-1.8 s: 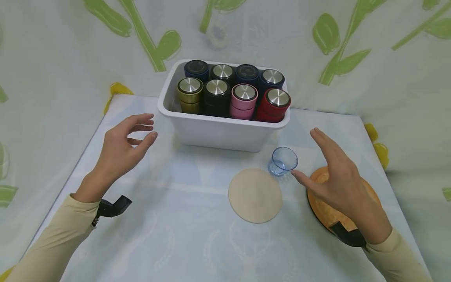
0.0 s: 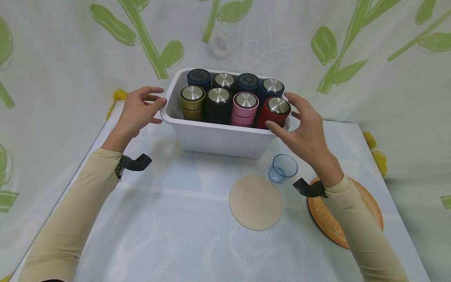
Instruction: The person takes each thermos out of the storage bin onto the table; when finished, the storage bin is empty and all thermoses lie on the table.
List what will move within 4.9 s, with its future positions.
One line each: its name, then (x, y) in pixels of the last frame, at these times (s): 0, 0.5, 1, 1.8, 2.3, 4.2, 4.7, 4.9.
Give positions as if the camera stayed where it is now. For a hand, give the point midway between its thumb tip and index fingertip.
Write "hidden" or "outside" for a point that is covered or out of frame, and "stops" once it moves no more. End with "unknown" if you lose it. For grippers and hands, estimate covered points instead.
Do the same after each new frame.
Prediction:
red thermos: (273, 115) (273, 115) (274, 114) (272, 110) (278, 102) hidden (353, 71) (346, 77)
right hand: (275, 109) (269, 107) (268, 107) (271, 99) (279, 81) unknown

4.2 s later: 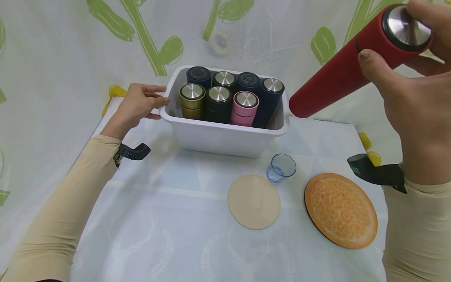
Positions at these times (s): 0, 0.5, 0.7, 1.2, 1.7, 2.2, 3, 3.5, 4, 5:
red thermos: hidden (358, 72) (351, 77) (328, 87) (315, 94) (307, 99) stops

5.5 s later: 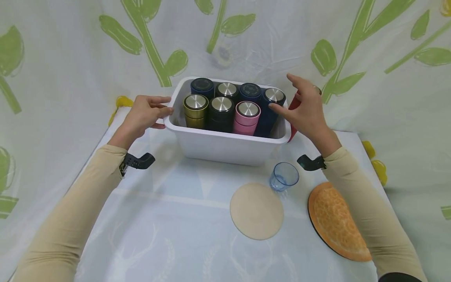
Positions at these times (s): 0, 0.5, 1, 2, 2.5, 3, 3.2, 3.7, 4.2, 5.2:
navy thermos with silver top: (270, 112) (270, 112) (270, 113) (272, 111) (277, 107) (280, 101) (281, 99) (289, 93) (301, 91) (333, 98)
right hand: (278, 89) (268, 96) (265, 98) (271, 94) (278, 86) (280, 81) (282, 79) (293, 79) (305, 83) (345, 93)

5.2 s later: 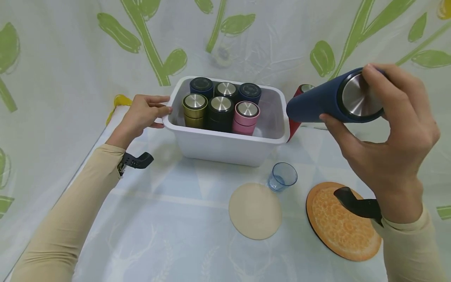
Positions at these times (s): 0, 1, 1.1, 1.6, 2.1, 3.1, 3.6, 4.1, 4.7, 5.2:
navy thermos with silver top: (333, 99) (351, 111) (352, 111) (350, 115) (345, 116) (331, 119) (327, 119) stops
right hand: (345, 94) (362, 101) (363, 101) (364, 101) (357, 101) (342, 100) (337, 100) (335, 100) (337, 99) (336, 96)

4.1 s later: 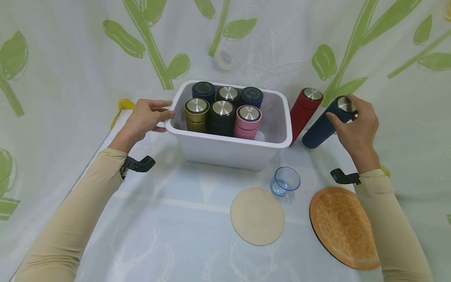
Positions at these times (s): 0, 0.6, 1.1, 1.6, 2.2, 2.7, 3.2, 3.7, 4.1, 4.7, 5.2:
right hand: (338, 104) (340, 102) (339, 99) (340, 98) (341, 96) (351, 91) (353, 95) (347, 99) (342, 102) (326, 106) (313, 107)

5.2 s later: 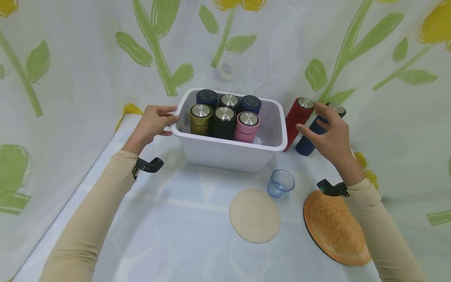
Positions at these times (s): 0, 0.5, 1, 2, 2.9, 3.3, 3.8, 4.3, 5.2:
right hand: (306, 114) (293, 116) (283, 118) (259, 123) (248, 124) (246, 124) (246, 125) (246, 127) (252, 119)

